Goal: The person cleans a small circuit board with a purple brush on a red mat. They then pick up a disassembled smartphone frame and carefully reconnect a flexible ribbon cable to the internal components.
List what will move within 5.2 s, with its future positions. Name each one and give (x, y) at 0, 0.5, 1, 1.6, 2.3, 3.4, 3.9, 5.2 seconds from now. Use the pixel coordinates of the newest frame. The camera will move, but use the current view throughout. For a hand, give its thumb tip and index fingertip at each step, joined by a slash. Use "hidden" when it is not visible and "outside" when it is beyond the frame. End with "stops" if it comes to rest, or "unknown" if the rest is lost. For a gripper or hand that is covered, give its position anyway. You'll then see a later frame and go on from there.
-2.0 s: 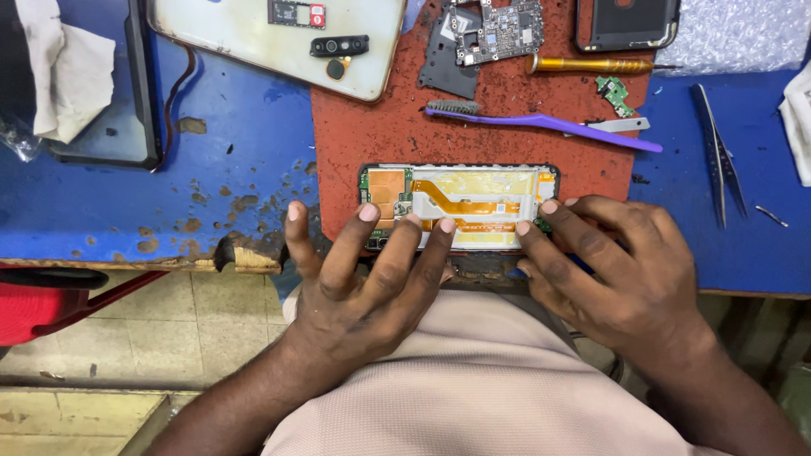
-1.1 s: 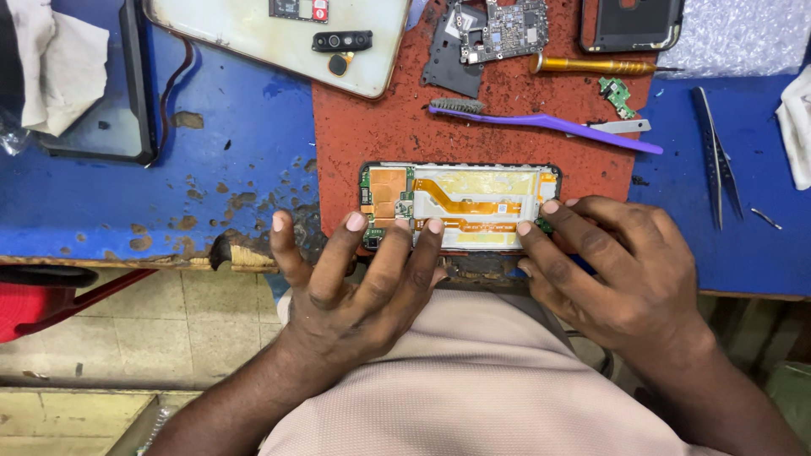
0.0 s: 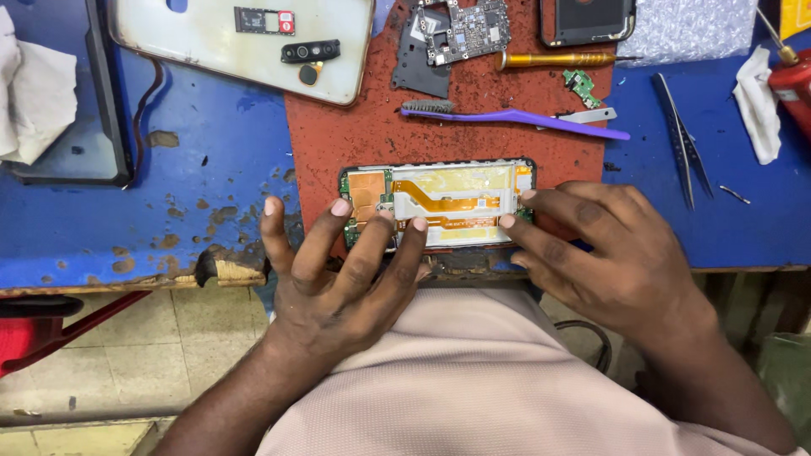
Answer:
left hand: (418, 269)/(416, 225) (413, 262)/(415, 227) (411, 261)/(407, 223) (390, 260)/(384, 231) (384, 255)/(388, 230) (400, 272)/(391, 231) (451, 270)/(462, 238) (473, 262)/(486, 227)
right hand: (520, 263)/(513, 224) (536, 227)/(540, 203) (478, 249)/(436, 217) (494, 254)/(425, 214) (503, 244)/(420, 217) (560, 180)/(560, 163) (554, 212)/(555, 199) (529, 251)/(528, 227)

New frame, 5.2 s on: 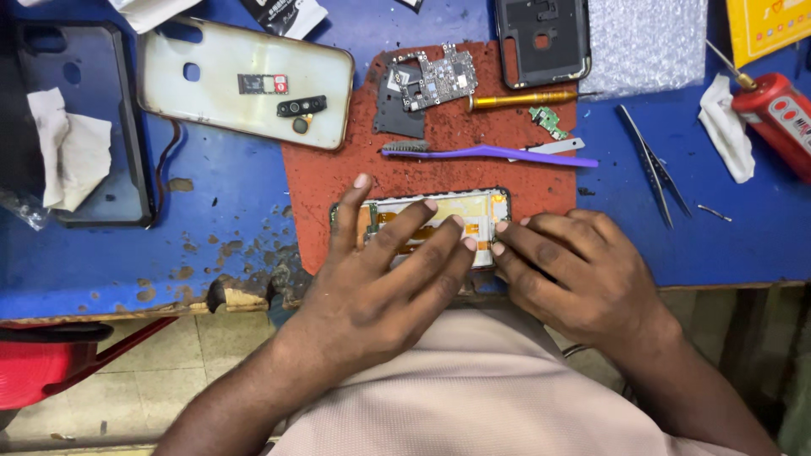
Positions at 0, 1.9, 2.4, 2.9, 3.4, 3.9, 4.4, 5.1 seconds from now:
small black plastic cover piece: hidden hidden (642, 121) (512, 250) (531, 221) (500, 227) (496, 226) (495, 219)
left hand: (449, 283)/(458, 250) (371, 245)/(373, 209) (378, 241)/(385, 212) (495, 256)/(514, 204) (504, 244)/(510, 195) (361, 222)/(378, 200) (358, 227)/(367, 206) (377, 239)/(392, 214)

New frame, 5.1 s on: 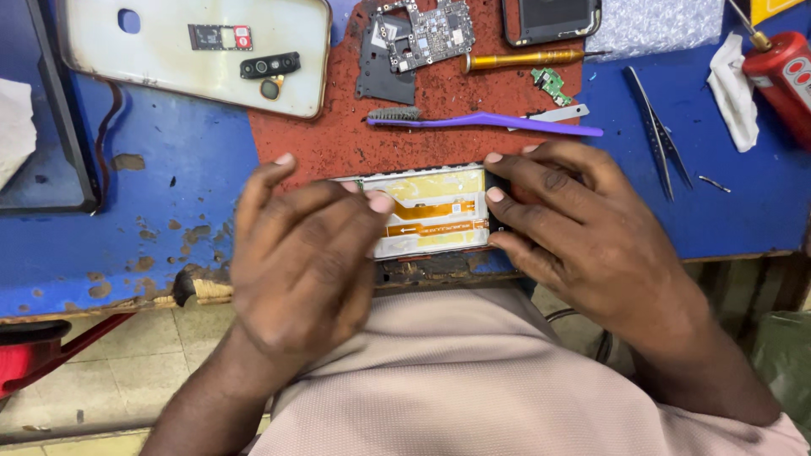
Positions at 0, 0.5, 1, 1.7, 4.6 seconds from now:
small black plastic cover piece: (497, 203) (505, 195) (508, 189) (502, 200) (492, 203)
left hand: (367, 229)/(384, 202) (459, 252)/(483, 214) (475, 249)/(496, 214) (454, 270)/(487, 250) (454, 266)/(461, 262)
right hand: (495, 246)/(494, 197) (505, 243)/(503, 218) (507, 241)/(512, 226) (535, 241)/(528, 214) outside

